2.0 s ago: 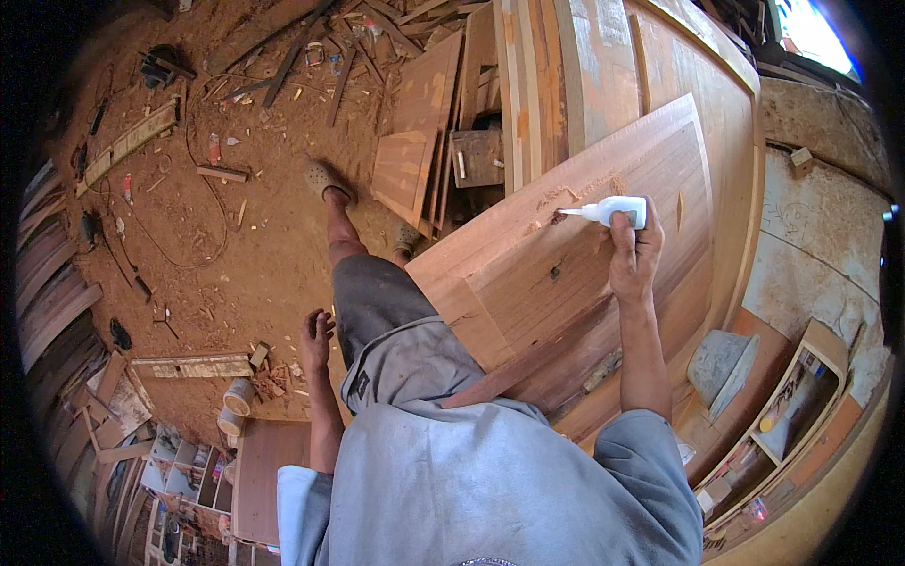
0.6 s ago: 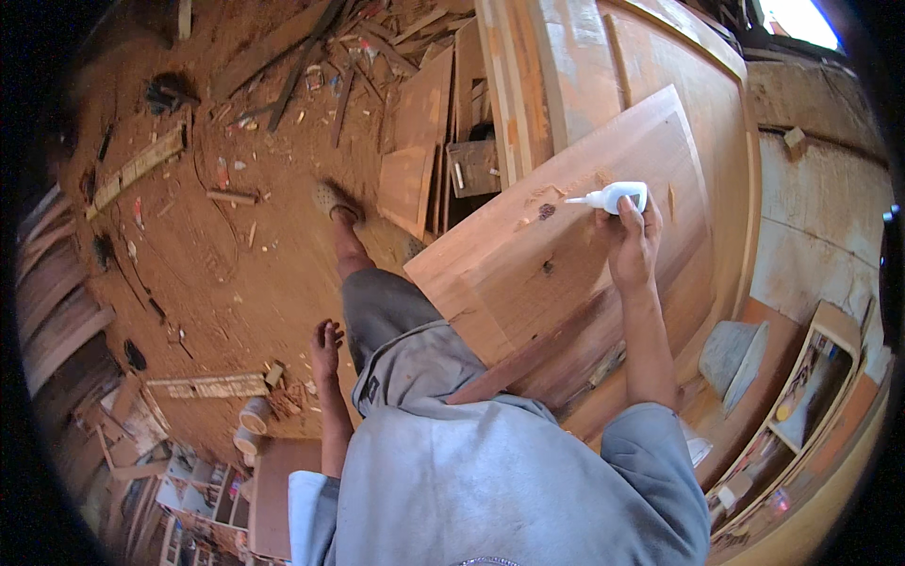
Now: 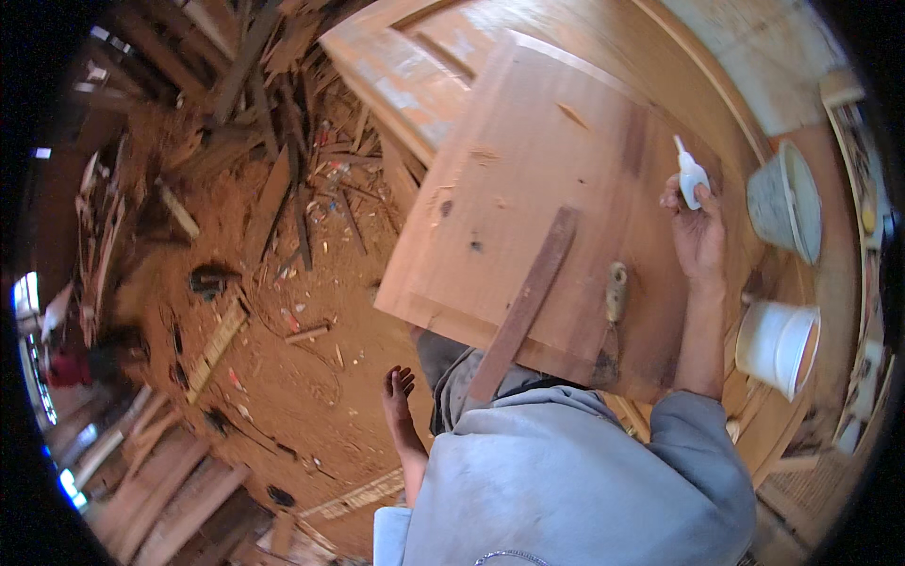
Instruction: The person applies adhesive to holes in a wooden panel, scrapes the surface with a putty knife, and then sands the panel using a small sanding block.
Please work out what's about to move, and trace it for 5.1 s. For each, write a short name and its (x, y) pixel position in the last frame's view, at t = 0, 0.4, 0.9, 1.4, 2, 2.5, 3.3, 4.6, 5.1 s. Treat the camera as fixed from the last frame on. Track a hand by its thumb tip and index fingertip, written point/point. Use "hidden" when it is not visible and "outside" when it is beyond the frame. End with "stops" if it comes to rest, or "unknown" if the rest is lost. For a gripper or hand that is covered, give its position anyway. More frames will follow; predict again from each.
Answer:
small white glue bottle: (692, 178) (694, 297) (603, 327) (634, 322) (657, 305) stops
putty knife: (614, 323) (614, 323) (614, 323) (644, 294) (677, 286) stops
left hand: (393, 373)/(397, 367) (394, 349)/(404, 343) (392, 371)/(396, 368) (405, 371)/(407, 369) stops
right hand: (698, 187)/(680, 170) (703, 298)/(688, 292) (609, 331)/(596, 325) (638, 326)/(633, 314) (658, 306)/(655, 302) stops

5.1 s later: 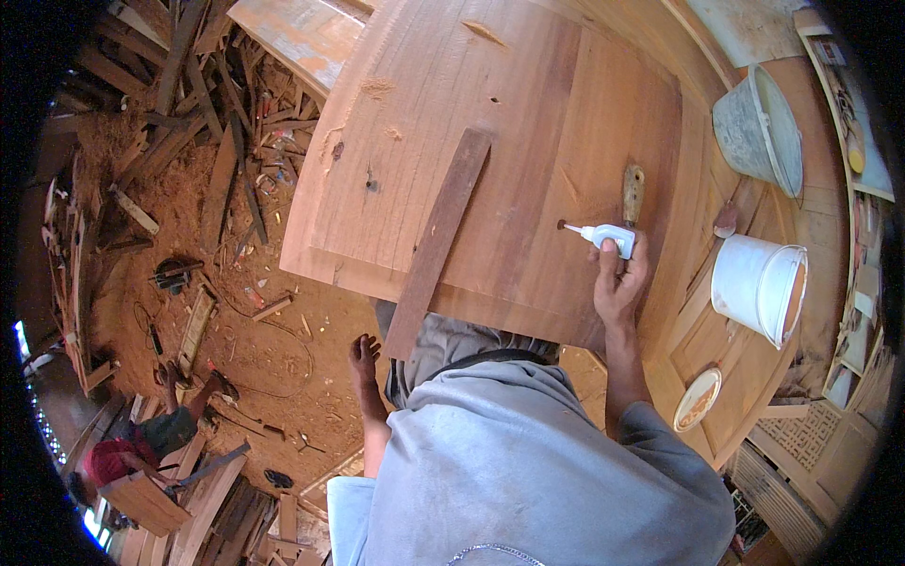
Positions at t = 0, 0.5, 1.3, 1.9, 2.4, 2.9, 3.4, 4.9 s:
small white glue bottle: (608, 238) (609, 238) (636, 116) (528, 29) (516, 33) stops
right hand: (608, 239)/(608, 237) (607, 239)/(610, 236) (645, 117)/(625, 114) (527, 24)/(524, 30) (509, 30)/(511, 37) stops

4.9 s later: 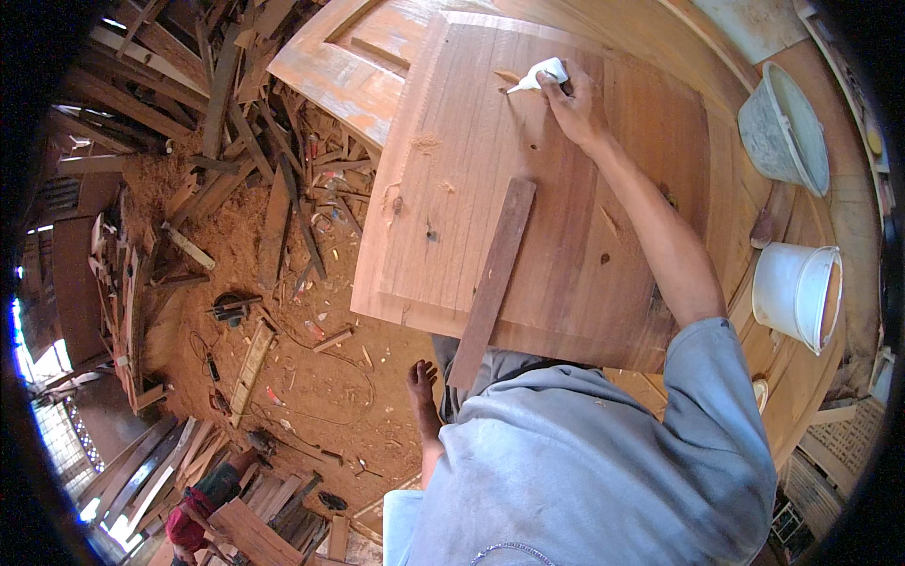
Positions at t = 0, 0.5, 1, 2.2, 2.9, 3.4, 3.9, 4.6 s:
small white glue bottle: (544, 75) (546, 75) (542, 75) (590, 57) (607, 313) (507, 454) (626, 439) (716, 396)
left hand: (417, 363)/(421, 361) (417, 362)/(420, 360) (417, 363)/(420, 361) (411, 355)/(415, 352) (418, 379)/(423, 377) (532, 482)/(530, 460) (620, 455)/(620, 431) (655, 392)/(656, 375)
right hand: (539, 74)/(544, 80) (541, 74)/(546, 79) (539, 73)/(545, 77) (595, 61)/(581, 59) (617, 374)/(613, 351) (525, 488)/(520, 473) (633, 470)/(638, 451) (717, 417)/(727, 405)

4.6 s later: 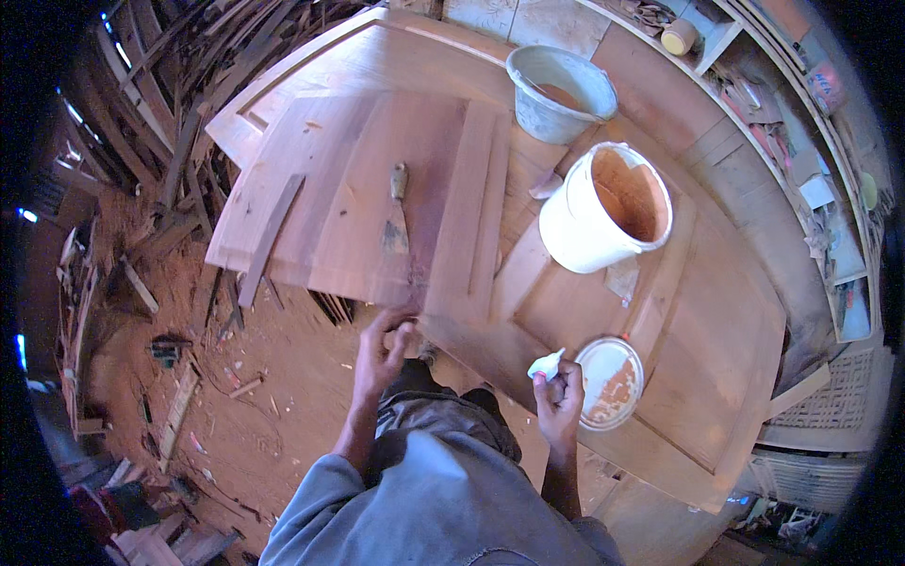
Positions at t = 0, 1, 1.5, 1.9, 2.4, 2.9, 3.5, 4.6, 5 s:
small white glue bottle: (546, 366) (630, 352) (664, 399) (669, 400) (673, 399) (661, 387) stops
left hand: (404, 326)/(408, 313) (394, 233)/(391, 213) (395, 229)/(393, 214) (396, 229)/(393, 210) (408, 243)/(398, 209) (399, 263)/(391, 226) (399, 362)/(388, 322) (266, 291)/(251, 265) (274, 285)/(259, 259)
right hand: (537, 379)/(551, 366) (627, 351)/(643, 351) (661, 398)/(659, 403) (659, 395)/(654, 396) (663, 398)/(662, 400) (698, 434)/(694, 435) (505, 360)/(513, 342) (402, 247)/(406, 238) (393, 238)/(398, 229)

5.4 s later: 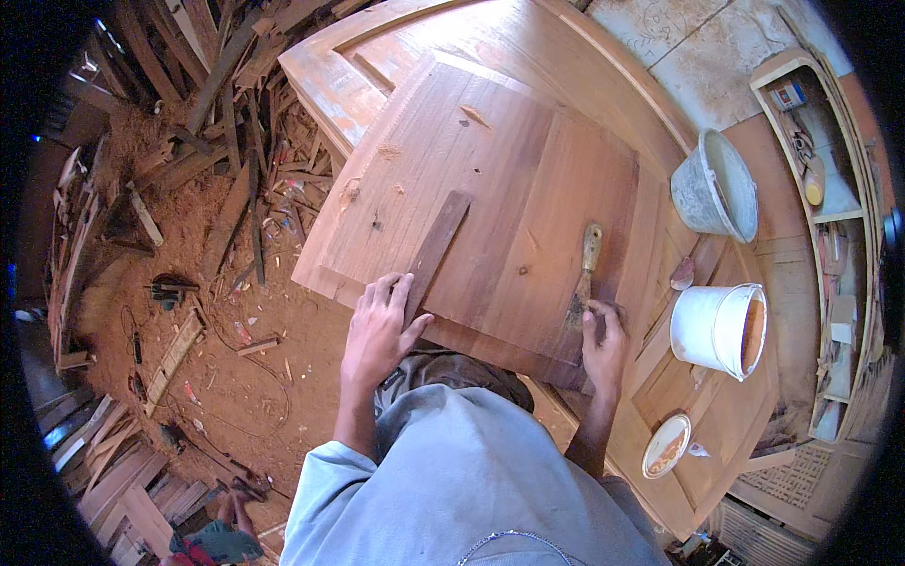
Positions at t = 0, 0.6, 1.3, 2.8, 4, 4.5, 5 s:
left hand: (429, 318)/(406, 277) (431, 316)/(415, 274) (427, 303)/(424, 266) unknown

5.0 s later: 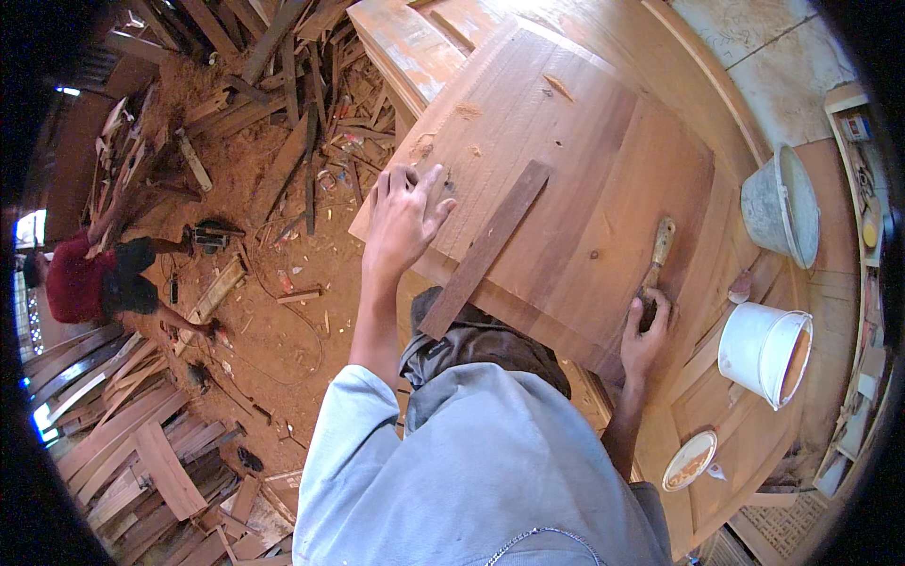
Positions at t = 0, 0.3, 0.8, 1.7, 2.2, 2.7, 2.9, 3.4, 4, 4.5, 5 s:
putty knife: (655, 266) (655, 266) (655, 266) (655, 266) (646, 280) (641, 325) (595, 337) (606, 325) (601, 313) (593, 317) (603, 272)
left hand: (451, 206)/(434, 170) (447, 191)/(428, 150) (446, 188)/(421, 148) (444, 197)/(423, 145) (515, 297)/(527, 239) (531, 328)/(542, 276) (542, 334)/(553, 283) stops
right hand: (637, 301)/(651, 291) (638, 301)/(650, 292) (636, 301)/(649, 290) (634, 304)/(647, 294) (663, 270)/(658, 235) (640, 363)/(657, 321) (586, 383)/(602, 342) (596, 356)/(611, 313) (590, 346)/(605, 304) (584, 339)/(599, 301) (598, 306)/(606, 276)

